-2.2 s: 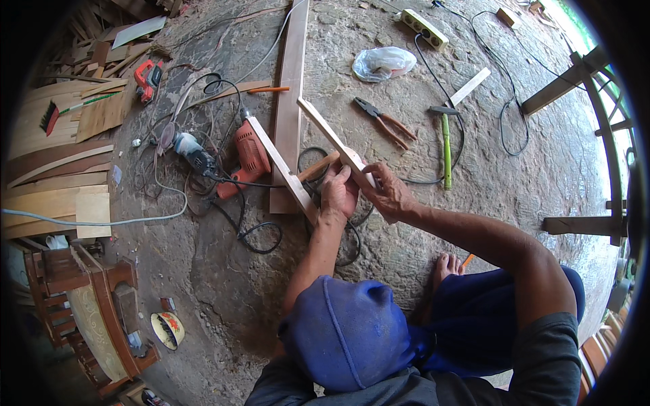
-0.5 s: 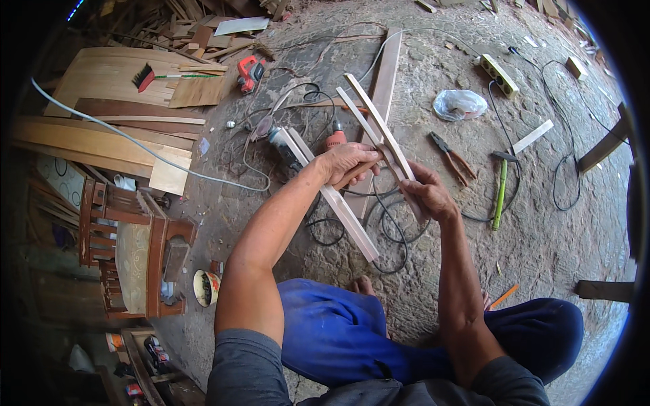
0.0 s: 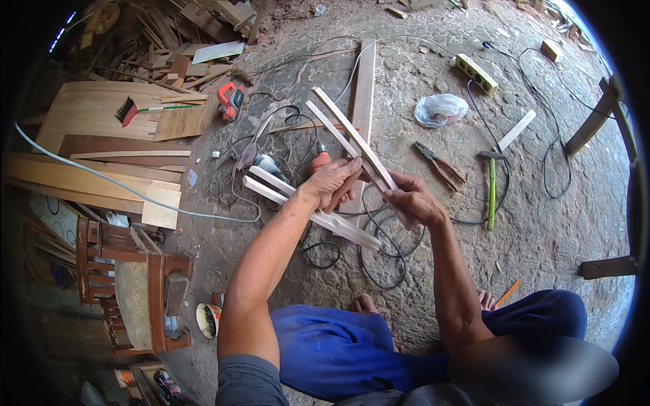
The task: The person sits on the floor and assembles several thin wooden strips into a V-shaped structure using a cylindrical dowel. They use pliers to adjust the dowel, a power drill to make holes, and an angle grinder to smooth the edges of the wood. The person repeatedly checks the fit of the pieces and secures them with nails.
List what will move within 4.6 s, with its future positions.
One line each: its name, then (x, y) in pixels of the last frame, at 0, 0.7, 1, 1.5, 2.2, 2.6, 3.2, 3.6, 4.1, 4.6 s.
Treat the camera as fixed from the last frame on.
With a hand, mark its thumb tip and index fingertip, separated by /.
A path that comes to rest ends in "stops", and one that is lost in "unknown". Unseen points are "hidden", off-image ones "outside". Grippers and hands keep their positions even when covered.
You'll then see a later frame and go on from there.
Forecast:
shaped wooden strip: (368, 154) (356, 149) (347, 144) (343, 132) (359, 150) (346, 143) (345, 140) (348, 140) (403, 156) (419, 158)
shaped wooden strip: (357, 157) (353, 146) (351, 140) (352, 125) (355, 133) (356, 137) (361, 134) (364, 137) (396, 152) (408, 151)
wooden strip assembly with dowel: (315, 214) (311, 209) (311, 206) (316, 199) (324, 214) (328, 206) (332, 201) (331, 198) (282, 263) (247, 303)
left hand: (358, 160)/(363, 169) (356, 162)/(363, 163) (353, 161)/(361, 159) (360, 155)/(365, 137) (356, 159)/(357, 167) (353, 159)/(357, 156) (361, 148)/(367, 153) (363, 149)/(368, 154) (343, 243)/(340, 233) (313, 299)/(309, 299)
right hand: (386, 195)/(377, 173) (385, 195)/(378, 164) (383, 191)/(375, 156) (379, 181)/(375, 144) (364, 188)/(370, 162) (368, 185)/(368, 156) (369, 187)/(372, 157) (370, 186)/(376, 157) (396, 174)/(401, 163) (425, 173)/(409, 164)

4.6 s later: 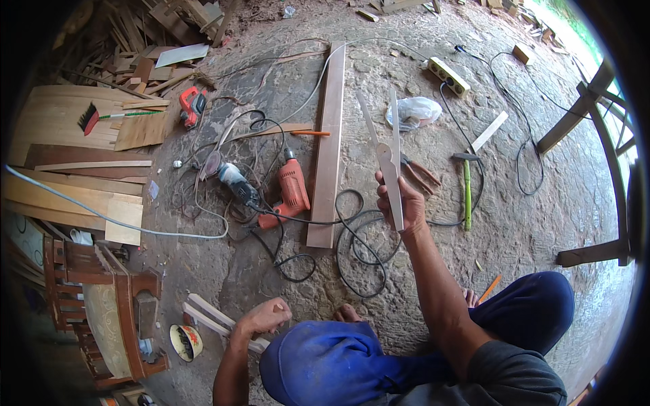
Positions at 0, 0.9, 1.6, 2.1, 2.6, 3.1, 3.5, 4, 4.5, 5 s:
shaped wooden strip: (395, 162) (312, 185) (290, 228) (251, 257) (253, 268) (243, 257) (219, 284) (251, 273) (285, 280) (269, 287)
shaped wooden strip: (383, 155) (301, 193) (280, 238) (241, 261) (244, 271) (236, 268) (215, 292) (242, 284) (275, 286) (260, 295)
wooden strip assembly with dowel: (223, 325) (261, 317) stops
orange power drill: (291, 189) (291, 189) (291, 189) (291, 189) (291, 189) (291, 189) (291, 189) (291, 189) (291, 189) (266, 191)
left hand: (292, 314)/(288, 314) (336, 256)/(330, 242) (308, 284)/(302, 277) (283, 304)/(268, 299) (285, 311)/(274, 306) (280, 306)/(269, 299) (268, 307)/(258, 302) (289, 314)/(286, 312) (303, 319)/(291, 317) (294, 325)/(287, 326)
right hand: (402, 178)/(384, 169) (312, 248)/(307, 235) (343, 232)/(338, 225) (280, 295)/(276, 290) (342, 146)/(334, 144) (425, 195)/(424, 196) (337, 269)/(332, 271) (329, 281)/(323, 277) (304, 191)/(300, 173) (239, 189)/(246, 187)

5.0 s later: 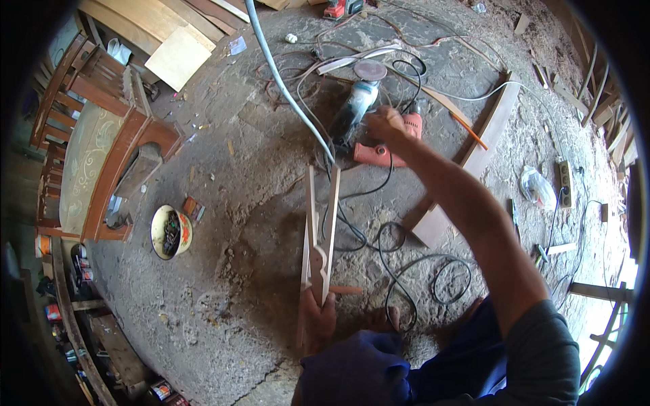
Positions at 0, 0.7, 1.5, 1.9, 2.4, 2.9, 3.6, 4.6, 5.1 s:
shaped wooden strip: (329, 239) (355, 262) (448, 202) (469, 170) (466, 172) (471, 180) (471, 180) (453, 186) (457, 186)
shaped wooden strip: (314, 242) (331, 269) (440, 195) (463, 161) (461, 165) (470, 176) (470, 176) (449, 181) (454, 181)
teal angle grinder: (353, 110) (377, 102) (545, 244) (546, 247) (546, 246) (541, 230) (529, 226) (498, 205) (505, 194)
left hand: (330, 294)/(318, 289) (360, 320)/(347, 314) (420, 242)/(411, 222) (445, 192)/(437, 181) (443, 192)/(434, 178) (512, 278)/(493, 271) (504, 276)/(487, 278) (435, 206)/(431, 200) (436, 206)/(430, 200)
right hand: (364, 115)/(367, 118) (376, 110)/(377, 114) (553, 252)/(537, 233) (556, 251)/(535, 235) (552, 255)/(536, 235) (539, 226)/(532, 221) (519, 226)/(523, 216) (488, 223)/(507, 183) (492, 204)/(508, 168)

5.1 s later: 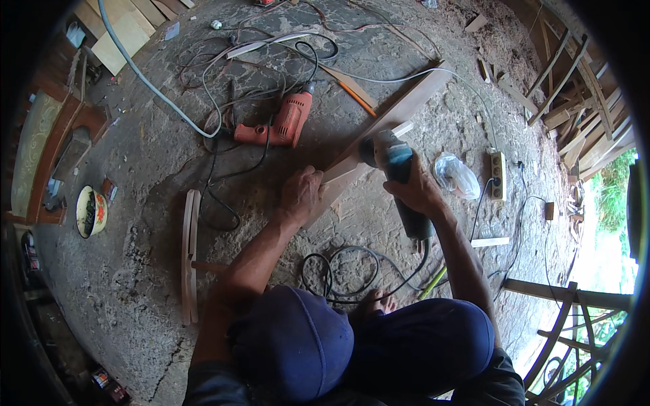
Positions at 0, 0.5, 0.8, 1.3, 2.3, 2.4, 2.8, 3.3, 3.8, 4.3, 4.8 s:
shaped wooden strip: (351, 167) (354, 166) (348, 168) (337, 173) (362, 160) (360, 160) (348, 168) (347, 169) (369, 152) (336, 151) (322, 183)
shaped wooden strip: (347, 162) (350, 161) (345, 163) (335, 168) (360, 155) (358, 154) (345, 163) (344, 163) (367, 146) (363, 153) (364, 154)
teal angle grinder: (402, 176) (405, 170) (395, 179) (381, 184) (423, 155) (423, 154) (395, 181) (398, 184) (439, 190) (444, 207) (431, 209)
left hand: (324, 188)/(318, 182) (323, 187)/(318, 184) (323, 188)/(318, 182) (323, 188)/(318, 182) (325, 188)/(318, 180) (325, 188)/(317, 181) (322, 187)/(317, 180) (323, 187)/(317, 181) (357, 158)/(343, 149) (347, 130)/(340, 131) (319, 175)/(325, 174)
right hand: (385, 186)/(413, 149) (385, 183)/(412, 146) (381, 192)/(407, 152) (374, 199)/(399, 156) (407, 161)/(431, 142) (405, 161)/(430, 143) (380, 198)/(406, 158) (386, 201)/(409, 159) (427, 198)/(448, 175) (435, 219)/(449, 193) (420, 222)/(440, 191)

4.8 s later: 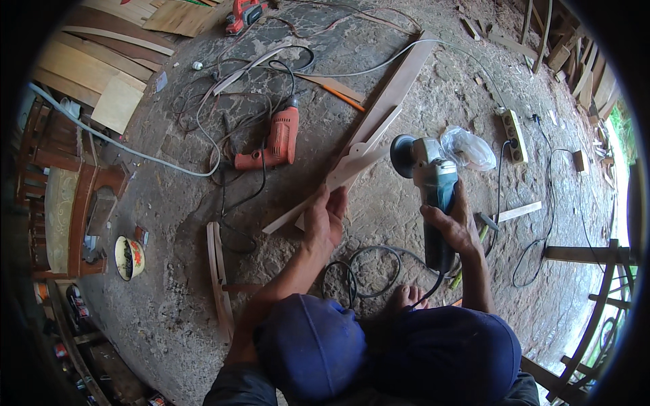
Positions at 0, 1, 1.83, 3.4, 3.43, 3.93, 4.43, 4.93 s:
shaped wooden strip: (327, 190) (339, 182) (336, 189) (339, 184) (338, 185) (334, 182) (345, 177) (338, 184)
shaped wooden strip: (361, 151) (321, 124) stops
teal angle grinder: (437, 193) (426, 197) (368, 203) (378, 185) (376, 186) (383, 182) (397, 170) (380, 187)
left hand: (322, 184)/(329, 181) (344, 192)/(349, 199) (315, 213)/(313, 204) (317, 212)/(313, 204) (317, 213)/(314, 205) (315, 207)/(314, 212) (316, 208)/(314, 208) (316, 207)/(313, 203)
right hand: (426, 210)/(445, 171) (414, 213)/(434, 176) (363, 222)/(382, 172) (371, 195)/(395, 148) (369, 198)/(392, 150) (369, 196)/(394, 148) (380, 185)/(403, 146) (375, 199)/(396, 153)

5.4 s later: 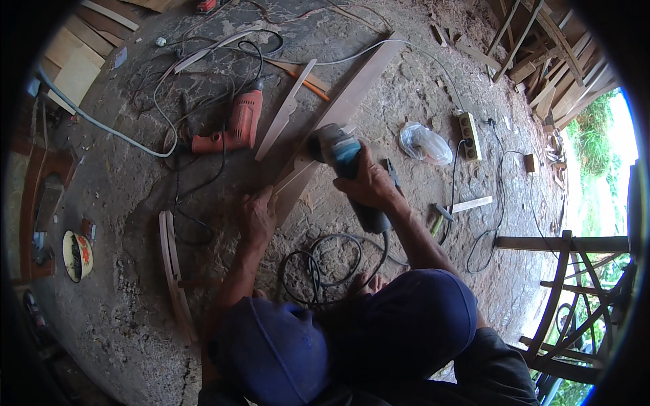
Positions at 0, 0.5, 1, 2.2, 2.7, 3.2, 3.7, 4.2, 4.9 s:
shaped wooden strip: (307, 162) (305, 166) (287, 180) (308, 161) (299, 174) (296, 175) (309, 159) (313, 152) (294, 165)
teal angle grinder: (351, 168) (356, 157) (327, 184) (390, 142) (352, 176) (342, 180) (398, 139) (401, 169) (423, 171)
left hand: (273, 197)/(269, 189) (276, 195)/(271, 189) (278, 195)/(272, 194) (277, 199)/(269, 192) (265, 211)/(260, 204) (264, 210)/(259, 204) (263, 209)/(258, 203) (311, 167)/(307, 146) (294, 142)/(305, 150)
right hand: (340, 184)/(366, 141) (343, 171)/(365, 134) (319, 202)/(338, 152) (375, 149)/(399, 131) (341, 195)/(363, 149) (332, 198)/(355, 149) (382, 146)/(408, 127) (391, 183)/(410, 148) (414, 183)/(430, 152)

